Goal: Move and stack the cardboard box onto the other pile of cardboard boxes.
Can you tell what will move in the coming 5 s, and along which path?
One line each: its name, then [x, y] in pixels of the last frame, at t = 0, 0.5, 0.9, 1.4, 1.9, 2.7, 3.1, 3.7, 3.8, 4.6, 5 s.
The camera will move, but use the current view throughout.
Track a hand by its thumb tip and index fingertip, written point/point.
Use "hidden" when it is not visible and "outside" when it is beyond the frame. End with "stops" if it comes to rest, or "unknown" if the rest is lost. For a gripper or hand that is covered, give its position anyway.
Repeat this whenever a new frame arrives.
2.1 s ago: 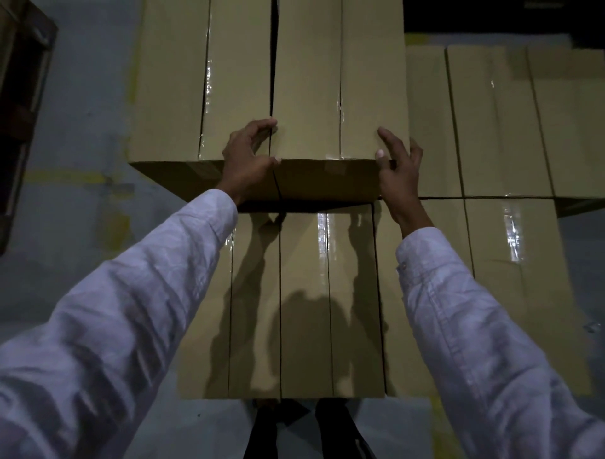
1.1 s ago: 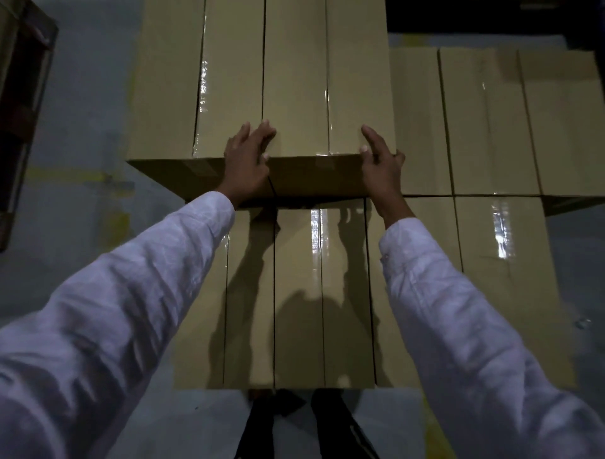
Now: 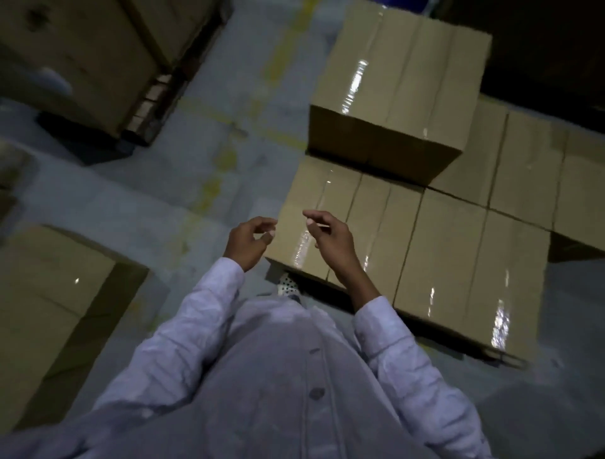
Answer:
long taped cardboard box: [76, 289] [76, 289] [76, 289] [76, 289] [76, 289] [63, 255] [36, 249] outside outside [335, 392] [464, 370]
left hand: [272, 231]/[276, 222] [152, 358]/[153, 345] [24, 435]/[18, 426] outside [40, 321]/[27, 317] [73, 284]/[55, 282] [8, 280]/outside outside outside [285, 423]/[300, 378] [441, 381]/[457, 351]
right hand: [310, 217]/[305, 209] [180, 316]/[172, 313] [54, 357]/[45, 357] [0, 330]/outside [53, 290]/[57, 285] [89, 267]/[82, 258] [19, 255]/[24, 248] outside outside outside/[368, 445] [528, 423]/[527, 416]

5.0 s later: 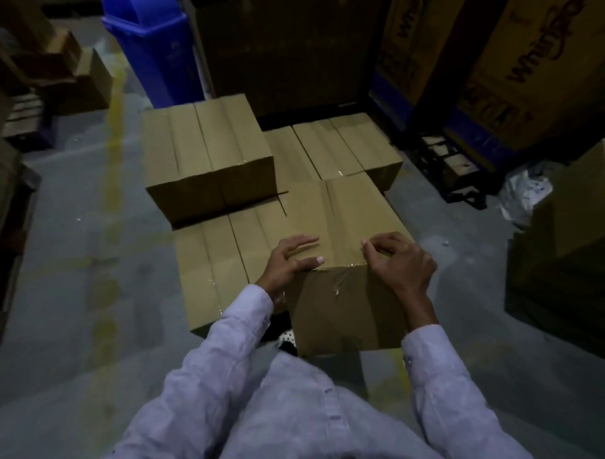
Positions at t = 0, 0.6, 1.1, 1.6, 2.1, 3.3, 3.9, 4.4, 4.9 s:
long taped cardboard box: [345, 254] [344, 150] [309, 146] [305, 150] [300, 144] [288, 128] stops
left hand: [322, 258]/[318, 236] [337, 177]/[332, 168] [313, 180]/[310, 175] [270, 177]/[264, 155] [266, 179]/[266, 154] [275, 157]/[266, 156] [276, 164]/[266, 158] [313, 189]/[304, 193] [285, 248]/[280, 244]
right hand: [368, 236]/[372, 237] [369, 158]/[369, 160] [331, 167]/[332, 165] [318, 196]/[314, 176] [311, 190]/[307, 173] [298, 162]/[291, 149] [303, 159]/[296, 146] [323, 179]/[317, 173] [304, 227]/[294, 224]

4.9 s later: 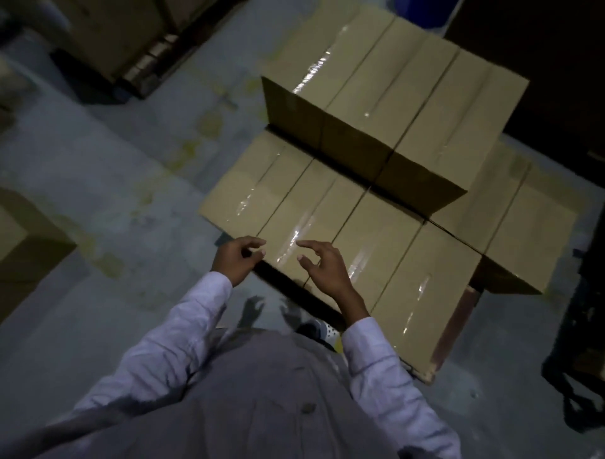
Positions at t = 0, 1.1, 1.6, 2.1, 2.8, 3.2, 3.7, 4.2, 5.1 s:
left hand: [263, 252]/[265, 243] outside outside outside outside outside outside outside outside
right hand: [298, 254]/[296, 240] outside outside outside outside outside outside outside outside

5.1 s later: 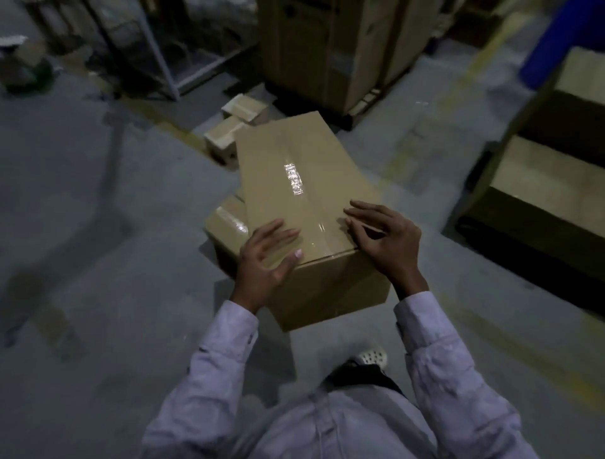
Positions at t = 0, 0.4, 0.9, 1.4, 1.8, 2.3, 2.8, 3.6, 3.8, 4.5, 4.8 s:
long taped cardboard box: [304, 213] [500, 229] outside outside outside outside outside outside outside outside outside
left hand: [300, 249]/[296, 230] [491, 232]/[494, 218] outside outside outside outside outside outside outside outside outside
right hand: [352, 213]/[352, 204] [553, 233]/[567, 222] outside outside outside outside outside outside outside outside outside

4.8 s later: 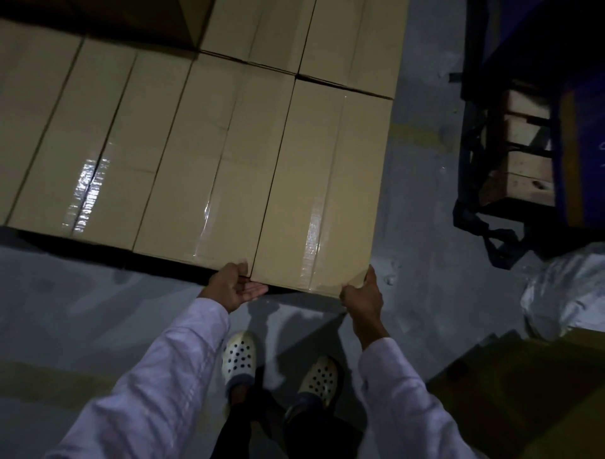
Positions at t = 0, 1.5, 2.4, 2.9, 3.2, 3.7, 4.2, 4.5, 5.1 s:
left hand: [248, 264]/[257, 268] [244, 267]/[251, 268] [86, 414]/[93, 393] unknown
right hand: [344, 279]/[364, 257] [342, 276]/[369, 257] [127, 438]/[162, 371] unknown

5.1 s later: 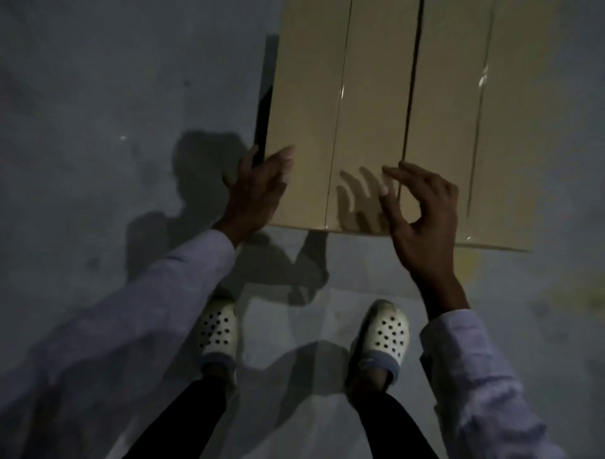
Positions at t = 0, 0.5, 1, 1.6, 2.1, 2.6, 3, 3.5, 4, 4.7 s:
long taped cardboard box: [340, 114] [316, 131] [313, 133] hidden hidden hidden hidden hidden hidden outside
left hand: [287, 169]/[291, 148] [253, 200]/[265, 160] [216, 196]/[245, 110] unknown
right hand: [386, 185]/[389, 169] [340, 208]/[339, 179] [370, 155]/[375, 114] unknown

